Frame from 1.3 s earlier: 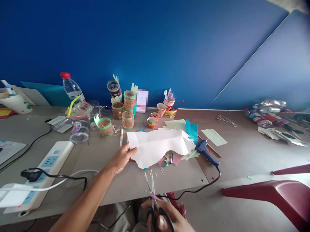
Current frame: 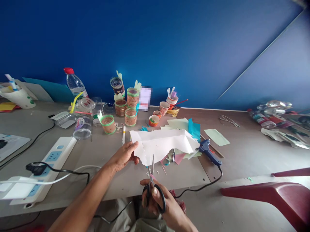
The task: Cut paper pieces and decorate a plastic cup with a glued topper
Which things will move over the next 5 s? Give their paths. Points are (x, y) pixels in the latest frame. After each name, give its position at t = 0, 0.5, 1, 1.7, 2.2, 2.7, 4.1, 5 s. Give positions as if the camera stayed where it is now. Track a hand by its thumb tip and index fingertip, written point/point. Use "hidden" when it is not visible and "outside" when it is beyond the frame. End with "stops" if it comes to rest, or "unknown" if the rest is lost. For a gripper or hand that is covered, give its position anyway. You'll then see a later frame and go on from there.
white paper sheet: (163, 144) (163, 145) (164, 145) (168, 154) (166, 156) (166, 153) (175, 146) (175, 146)
black-handled scissors: (152, 181) (153, 193) (186, 160) (166, 138) (154, 133) stops
left hand: (141, 142)/(141, 149) (143, 147)/(144, 145) (142, 148)/(139, 136) (148, 157)/(151, 154) (149, 158)/(150, 164) (149, 159)/(150, 163) (135, 138)/(137, 138) (139, 140)/(139, 141)
right hand: (153, 187)/(141, 184) (150, 211)/(147, 200) (183, 170)/(179, 159) (172, 145)/(171, 140) (158, 136)/(158, 133) (154, 132)/(152, 130) (143, 145)/(141, 147) (140, 148)/(142, 150)

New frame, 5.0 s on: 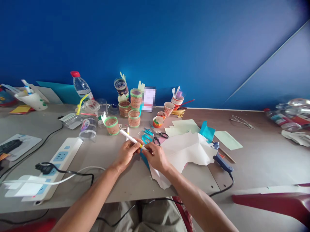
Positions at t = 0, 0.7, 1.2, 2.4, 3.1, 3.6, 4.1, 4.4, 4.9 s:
white marker with yellow tip: (133, 140) (122, 134) (139, 142) (161, 138) (165, 145) (168, 160) (178, 190) (175, 189) (170, 185)
marker cap: (146, 150) (144, 149) (149, 137) (136, 137) stops
left hand: (142, 143)/(142, 143) (128, 136)/(130, 137) (144, 146)/(147, 146) (148, 164)/(148, 147) (145, 161)/(145, 143) (146, 161)/(147, 146) stops
right hand: (143, 151)/(145, 152) (144, 151)/(144, 154) (151, 140)/(147, 134) (157, 140)/(160, 138) (158, 143)/(154, 144) (161, 159)/(157, 157) (167, 186)/(161, 183) (165, 184)/(162, 182) (163, 181)/(158, 179)

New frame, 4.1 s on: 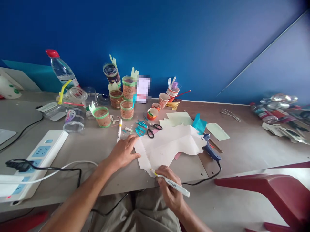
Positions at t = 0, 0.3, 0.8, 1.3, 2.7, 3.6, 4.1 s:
white marker with yellow tip: (172, 184) (170, 183) (167, 181) (162, 161) (157, 165) (158, 163) (162, 162)
right hand: (160, 177)/(154, 175) (158, 175)/(155, 173) (156, 172)/(151, 171) (152, 160)/(148, 160) (148, 163)/(145, 166) (149, 162)/(147, 165) (152, 162)/(150, 165)

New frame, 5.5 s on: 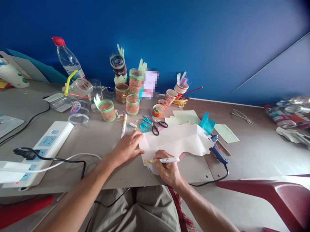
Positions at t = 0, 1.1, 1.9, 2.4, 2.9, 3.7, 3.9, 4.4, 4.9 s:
white marker with yellow tip: (165, 160) (185, 155) (149, 131) (137, 126) (136, 126) (136, 126) (134, 123) (121, 116) (129, 120)
left hand: (142, 150)/(144, 138) (143, 146)/(145, 136) (140, 132)/(142, 136) (139, 130)/(139, 131) (137, 130)/(138, 130) (138, 129)/(138, 130) (134, 127)/(136, 128) (122, 121)/(125, 118) (130, 124)/(132, 123)
right hand: (156, 159)/(155, 164) (177, 149)/(175, 140) (151, 134)/(145, 123) (165, 125)/(157, 122) (156, 124)/(154, 125) (159, 127)/(157, 124) (159, 127)/(156, 123) (160, 125)/(156, 121) (135, 126)/(134, 127)

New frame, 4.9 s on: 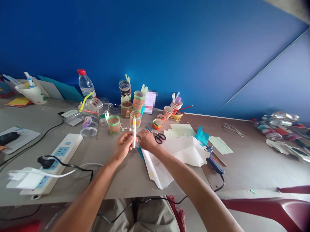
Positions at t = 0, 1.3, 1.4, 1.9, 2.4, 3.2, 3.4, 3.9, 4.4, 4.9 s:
black-handled scissors: (157, 136) (157, 136) (157, 136) (157, 136) (157, 136) (157, 136) (157, 136) (157, 136) (158, 137) (163, 141)
white marker with yellow tip: (134, 132) (155, 134) (155, 134) (156, 135) (154, 133) (152, 132) (146, 127) (143, 130) stops
marker cap: hidden (158, 128) (158, 128) (156, 131) (153, 132) (150, 131) (145, 123) (143, 124) stops
left hand: (136, 135)/(136, 135) (143, 144)/(144, 143) (143, 144)/(144, 143) (143, 145)/(145, 144) (140, 141)/(141, 141) (137, 139)/(139, 140) (134, 136)/(136, 134) (139, 141)/(139, 139) (147, 154)/(149, 154) (147, 152)/(145, 149)
right hand: (138, 138)/(137, 139) (159, 126)/(158, 127) (159, 126)/(158, 126) (157, 127)/(156, 128) (153, 128)/(153, 131) (153, 125)/(150, 129) (165, 120)/(158, 122) (162, 121)/(158, 124) (160, 136)/(158, 134) (166, 142)/(165, 142)

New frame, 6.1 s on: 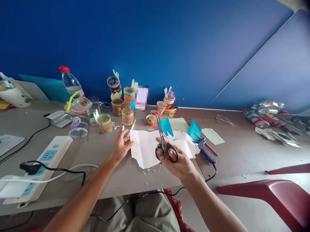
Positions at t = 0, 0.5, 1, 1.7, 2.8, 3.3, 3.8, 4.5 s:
white paper sheet: (156, 145) (164, 142) (160, 143) (155, 132) (157, 135) (158, 136) (167, 139) (167, 136)
black-handled scissors: (163, 142) (152, 151) (155, 162) (149, 172) (144, 159) (155, 165) (167, 170) (163, 166)
small teal paper cutout: (166, 128) (165, 147) (165, 147) (164, 130) (168, 135) (169, 135) (180, 135) (185, 138)
left hand: (135, 141)/(129, 130) (135, 140)/(134, 136) (135, 139)/(134, 139) (134, 138)/(133, 130) (142, 148)/(140, 138) (143, 147)/(145, 148) (150, 154)/(152, 161) (160, 147)/(160, 155)
right hand: (173, 153)/(162, 141) (158, 157)/(150, 154) (162, 169)/(152, 162) (155, 179)/(145, 177) (144, 160)/(141, 158) (157, 166)/(152, 165) (172, 173)/(166, 170) (165, 169)/(159, 164)

